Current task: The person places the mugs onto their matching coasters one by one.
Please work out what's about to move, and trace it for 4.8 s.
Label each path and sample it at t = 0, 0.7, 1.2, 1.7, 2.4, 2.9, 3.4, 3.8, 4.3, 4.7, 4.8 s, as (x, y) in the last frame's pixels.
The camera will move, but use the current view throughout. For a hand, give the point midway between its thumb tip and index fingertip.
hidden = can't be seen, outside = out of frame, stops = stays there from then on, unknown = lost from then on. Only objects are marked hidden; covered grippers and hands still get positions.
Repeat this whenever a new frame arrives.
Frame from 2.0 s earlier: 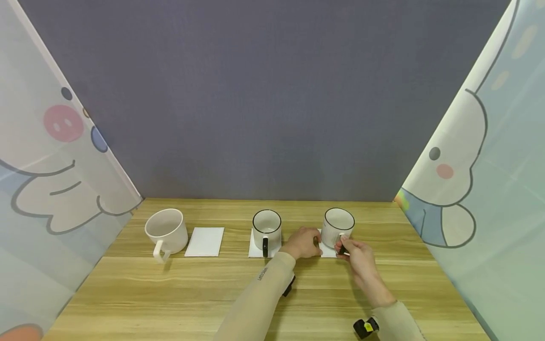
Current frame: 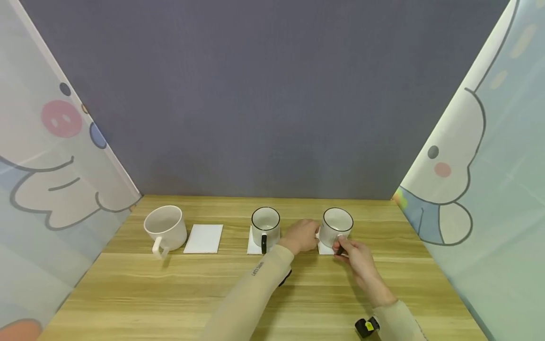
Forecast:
left hand: (317, 243) (324, 239) (321, 244) (309, 247) (283, 236) (271, 230) (257, 234) (246, 234) (231, 236) (213, 232) (207, 231)

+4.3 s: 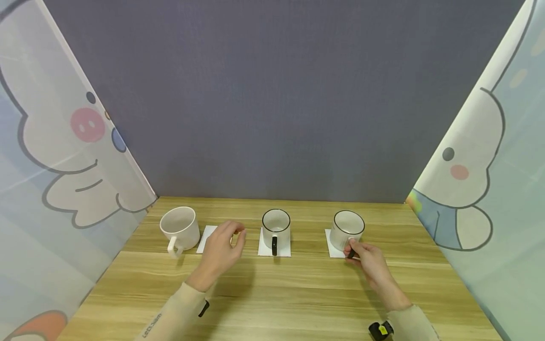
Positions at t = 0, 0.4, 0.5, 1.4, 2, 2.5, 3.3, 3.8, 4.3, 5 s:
left hand: (242, 236) (224, 232) (219, 231) (177, 219) (160, 234) (158, 244) (169, 248) stops

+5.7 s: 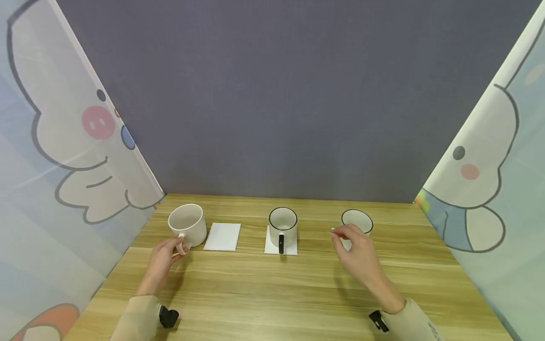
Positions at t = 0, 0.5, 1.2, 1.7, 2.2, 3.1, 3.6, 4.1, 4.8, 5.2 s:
right hand: (335, 240) (323, 235) (305, 230) (287, 229) (277, 227) (251, 227) (241, 229) (235, 231) (230, 235) (232, 239)

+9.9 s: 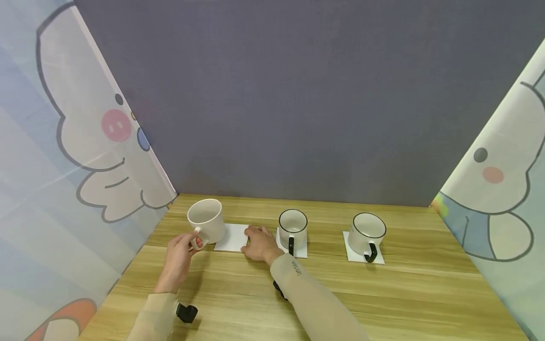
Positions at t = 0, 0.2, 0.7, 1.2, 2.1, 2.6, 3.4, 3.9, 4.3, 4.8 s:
large all-white mug: (207, 222) (209, 221) (216, 219) (221, 221) (229, 224) stops
left hand: (193, 239) (195, 240) (203, 240) (209, 240) (216, 242) stops

